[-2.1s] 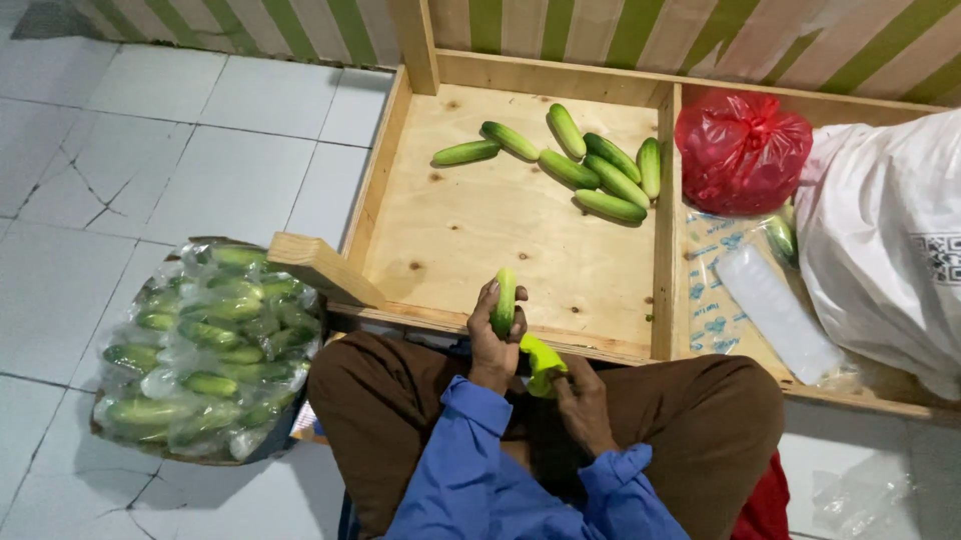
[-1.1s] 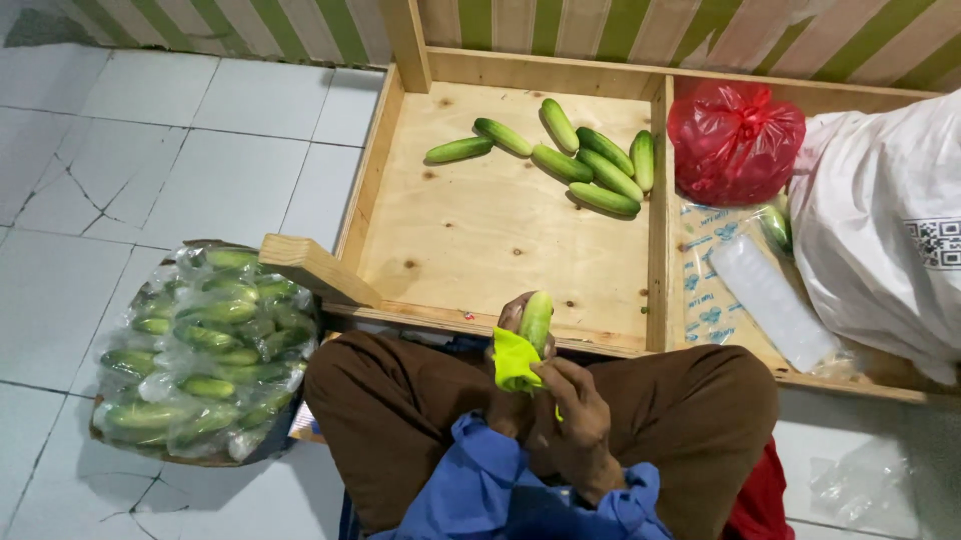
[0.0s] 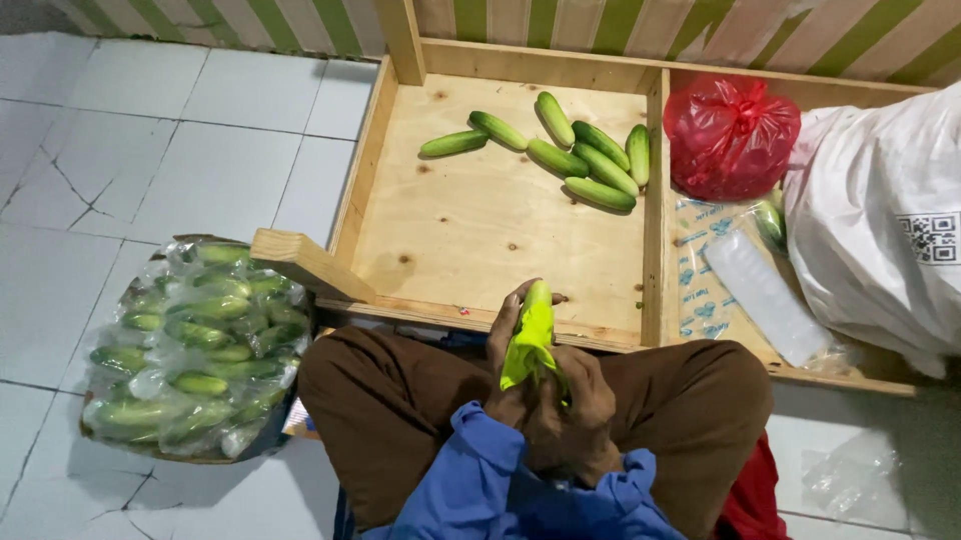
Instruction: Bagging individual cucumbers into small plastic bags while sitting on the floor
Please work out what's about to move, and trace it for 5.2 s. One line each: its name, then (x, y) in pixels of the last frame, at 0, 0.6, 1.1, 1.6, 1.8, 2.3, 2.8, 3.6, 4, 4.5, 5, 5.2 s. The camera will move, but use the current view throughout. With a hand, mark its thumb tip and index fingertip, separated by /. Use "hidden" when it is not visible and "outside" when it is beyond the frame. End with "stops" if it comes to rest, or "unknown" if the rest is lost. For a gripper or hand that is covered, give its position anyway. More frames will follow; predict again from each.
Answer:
green cucumber: (536, 314) (537, 314) (536, 310) (528, 320) (522, 311) (531, 324) (532, 327) (542, 321) (522, 320) (544, 318) (592, 302) (637, 283)
neon yellow cloth: (529, 349) (531, 340) (527, 324) (546, 310) (539, 322) (541, 298) (543, 303) (556, 282) (534, 364) (541, 379) (521, 348) (521, 348)
left hand: (514, 300)/(538, 288) (520, 307)/(536, 285) (515, 306)/(543, 301) (520, 301)/(528, 302) (513, 291)/(530, 295) (515, 294)/(531, 289) (522, 307)/(536, 303) (538, 302)/(550, 302) (513, 301)/(524, 302) (545, 320)/(545, 299) (600, 303)/(596, 281) (651, 286)/(636, 264)
right hand: (550, 368)/(552, 352) (544, 371)/(544, 357) (539, 363)/(540, 345) (553, 329)/(556, 315) (535, 361)/(535, 346) (561, 316)/(561, 292) (549, 328)/(548, 307) (570, 305)/(573, 291) (541, 370)/(539, 349) (537, 369)/(539, 354) (577, 356)/(581, 351) (651, 332)/(650, 323)

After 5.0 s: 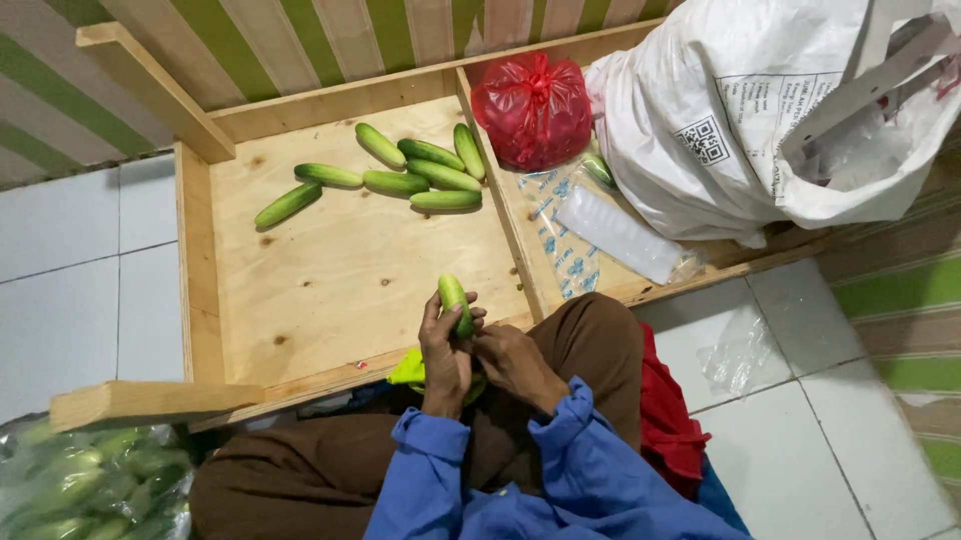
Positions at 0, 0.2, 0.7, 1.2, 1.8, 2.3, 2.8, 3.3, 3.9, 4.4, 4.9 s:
green cucumber: (455, 306) (490, 271) (547, 250) (550, 251) (545, 250) hidden hidden hidden (545, 254) stops
small clear plastic bag: hidden hidden hidden hidden hidden hidden hidden hidden hidden (578, 225) (557, 227)
pack of clear plastic bags: (620, 234) (620, 234) (620, 234) (626, 232) (621, 248) (612, 252) (611, 249) (609, 246) (611, 248) (613, 256) (603, 254)
left hand: (460, 305)/(453, 285) (500, 270)/(485, 253) (557, 256)/(537, 231) (560, 258)/(542, 242) (557, 260)/(561, 246) (555, 228)/(556, 247) (552, 240)/(552, 244) (554, 244)/(555, 245) (562, 247)/(560, 251) (570, 247)/(557, 247) (528, 233)/(543, 229)
right hand: (473, 357)/(476, 350) (524, 308)/(521, 301) (575, 236)/(583, 211) (580, 235)/(576, 225) (580, 241)/(579, 237) (582, 247)/(576, 239) (574, 245)/(558, 229) (555, 233)/(561, 245) (568, 227)/(566, 230) (580, 190)/(579, 193) (577, 203)/(571, 200)

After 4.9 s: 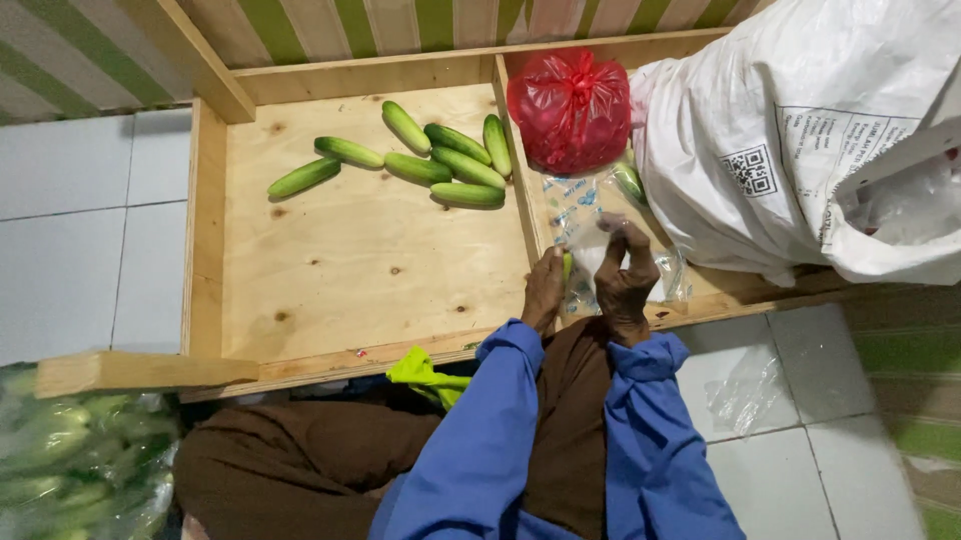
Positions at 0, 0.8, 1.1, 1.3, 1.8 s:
green cucumber: (565, 270) (476, 304) (479, 303) (466, 305) (467, 320)
small clear plastic bag: (592, 249) (488, 267) (481, 274) stops
left hand: (556, 245)/(570, 241) (457, 275)/(487, 269) (471, 287)/(488, 283) (456, 288)/(461, 275) (458, 289)/(474, 284)
right hand: (616, 227)/(610, 223) (491, 301)/(464, 306) (481, 316)/(464, 327) (472, 320)/(461, 336) (481, 312)/(455, 305)

